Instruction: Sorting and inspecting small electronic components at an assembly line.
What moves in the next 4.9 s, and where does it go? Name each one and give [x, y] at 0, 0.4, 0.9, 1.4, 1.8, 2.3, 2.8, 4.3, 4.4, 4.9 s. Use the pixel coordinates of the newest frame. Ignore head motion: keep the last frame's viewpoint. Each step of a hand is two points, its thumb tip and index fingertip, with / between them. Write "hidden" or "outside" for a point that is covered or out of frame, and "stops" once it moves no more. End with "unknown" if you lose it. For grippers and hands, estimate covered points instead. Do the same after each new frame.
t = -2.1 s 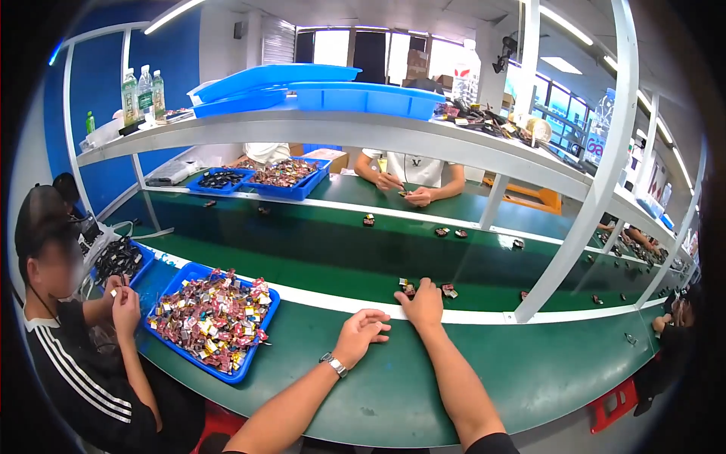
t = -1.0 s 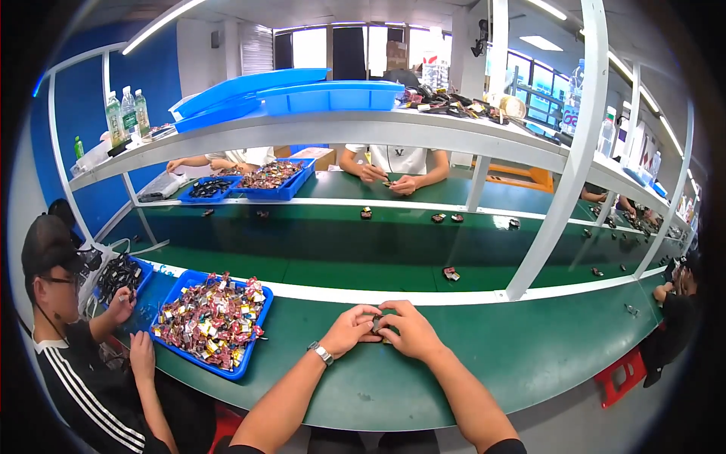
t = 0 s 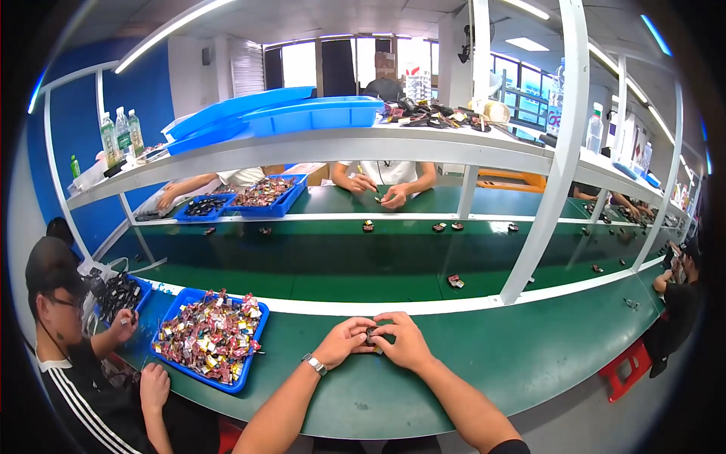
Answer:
right hand: [376, 340]/[375, 335] [373, 339]/[371, 334] [373, 338]/[371, 333] [373, 338]/[369, 331] [370, 339]/[367, 331] [378, 337]/[374, 330] [375, 337]/[372, 329] [374, 331]/[373, 326] [374, 330]/[374, 327] [380, 328]/[381, 319]

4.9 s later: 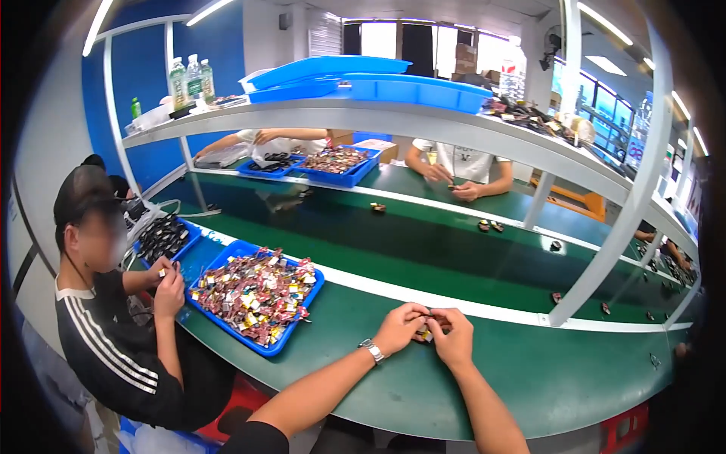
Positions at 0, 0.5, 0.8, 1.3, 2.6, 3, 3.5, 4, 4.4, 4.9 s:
small black module with red circuit board and battery: [425, 330] [454, 281] [444, 282] stops
left hand: [423, 318]/[426, 313] [413, 312]/[416, 312] [420, 323]/[423, 323] [424, 325]/[428, 326] [446, 346]/[445, 333] [447, 344]/[444, 332] [446, 340]/[439, 332] [449, 345]/[449, 333] stops
right hand: [430, 320]/[433, 312] [465, 274]/[470, 272] [421, 261]/[423, 254] [420, 286]/[419, 283] [307, 261]/[305, 259] [315, 273]/[313, 267] [308, 274]/[307, 268] [295, 272]/[293, 266] stops

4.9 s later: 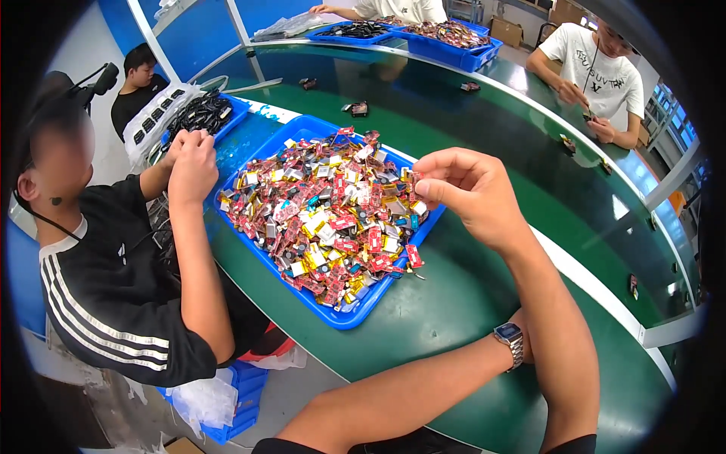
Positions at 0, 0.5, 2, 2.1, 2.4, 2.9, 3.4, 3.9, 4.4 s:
red circuit board with dangling battery and blue part: [412, 180] [580, 304] [560, 285] [561, 285] [561, 283] [558, 285] stops
left hand: [566, 341]/[573, 321] [556, 269]/[557, 268] [560, 277]/[557, 277] [559, 276]/[557, 275] [560, 280]/[558, 277] [557, 280]/[556, 278] [556, 279]/[555, 278] [545, 272]/[548, 268] [546, 273]/[548, 272]
right hand: [422, 185]/[416, 173] [598, 293]/[596, 281] [565, 287]/[567, 276] [567, 286]/[569, 274] [567, 285]/[568, 274] [564, 286]/[565, 276] [563, 286]/[563, 275] stops

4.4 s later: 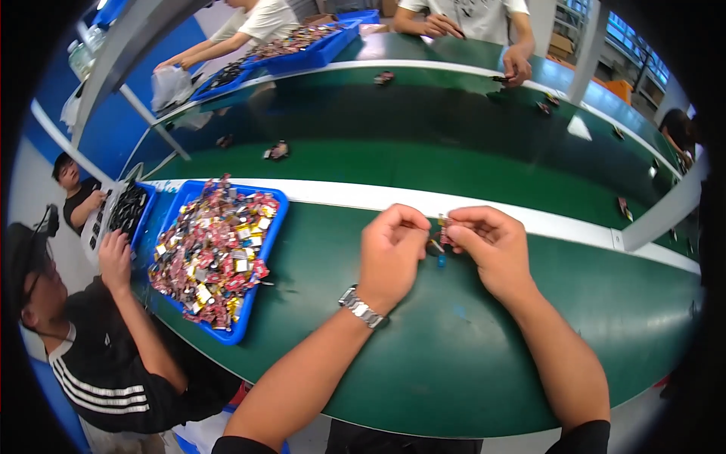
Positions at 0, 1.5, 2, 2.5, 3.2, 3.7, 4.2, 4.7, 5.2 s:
small black module with red circuit board and battery: [278, 151] [312, 148] [319, 149] [474, 257] [455, 258] [452, 247] stops
left hand: [424, 229]/[426, 227] [462, 243]/[454, 247] [473, 244]/[466, 248] [436, 224]/[450, 232] [445, 245]/[457, 224] [443, 249]/[454, 230] [444, 256]/[458, 235] [440, 250]/[456, 233] [438, 246]/[454, 231]
right hand: [453, 231]/[450, 217] [318, 147]/[334, 145] [327, 141]/[330, 142] [482, 247]/[480, 231] [475, 260]/[472, 250] [460, 266]/[462, 257] [461, 266]/[463, 260] [457, 264]/[457, 252] [454, 261]/[454, 250]

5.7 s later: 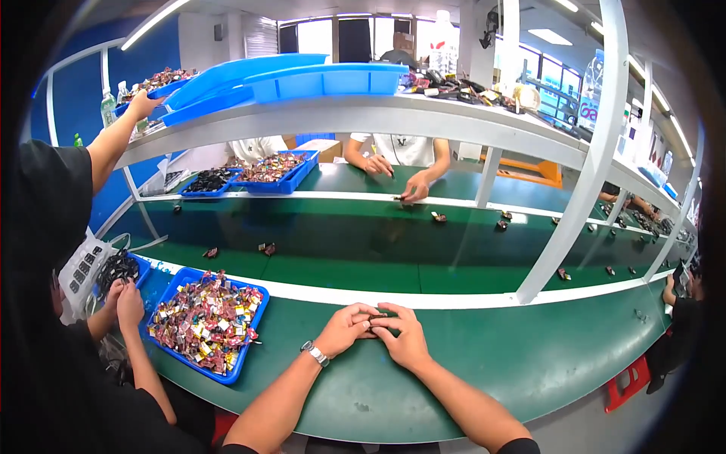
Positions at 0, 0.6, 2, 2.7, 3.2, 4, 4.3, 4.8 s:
small black module with red circuit board and battery: [375, 320] [373, 319] [379, 325] [412, 286] [441, 279] [481, 266] stops
small black module with red circuit board and battery: [267, 249] [267, 249] [267, 249] [267, 249] [267, 249] [276, 261] [282, 261] [312, 304]
left hand: [369, 324]/[376, 313] [365, 321]/[372, 313] [373, 323]/[380, 313] [371, 310]/[373, 297] [387, 326]/[389, 326] [375, 302]/[371, 325] [379, 304]/[374, 325] [379, 302]/[377, 321]
right hand: [377, 330]/[373, 321] [374, 332]/[372, 322] [383, 324]/[383, 319] [397, 289]/[399, 276] [408, 270]/[409, 259] [322, 255]/[332, 234] [334, 250]/[345, 233] [412, 297]/[418, 277]

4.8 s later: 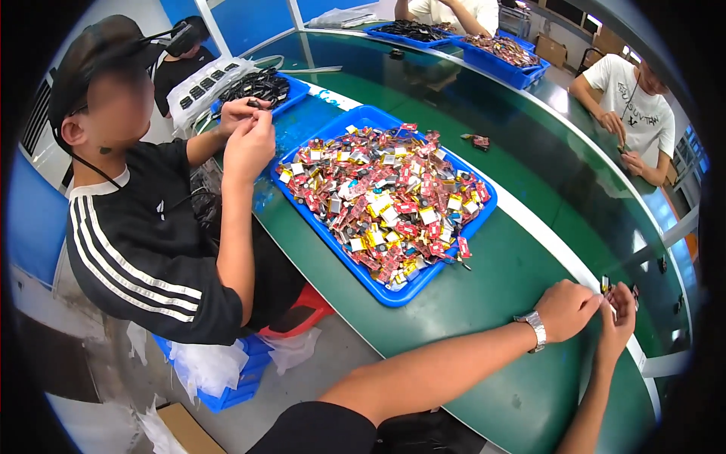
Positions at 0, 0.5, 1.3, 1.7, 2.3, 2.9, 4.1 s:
small black module with red circuit board and battery: [610, 291] [601, 332] [642, 345] [630, 344] [628, 340] [638, 341] [631, 340]
left hand: [597, 294]/[578, 310] [589, 299]/[586, 301] [574, 303]/[585, 291] [572, 305]/[585, 292] [571, 306]/[587, 295] [568, 307]/[580, 288] [564, 295]/[575, 288]
right hand: [606, 302]/[619, 284] [575, 330]/[600, 297] [582, 318]/[591, 306] [576, 317]/[585, 315] [574, 320]/[585, 317] [574, 315]/[577, 308] [572, 312]/[576, 303]

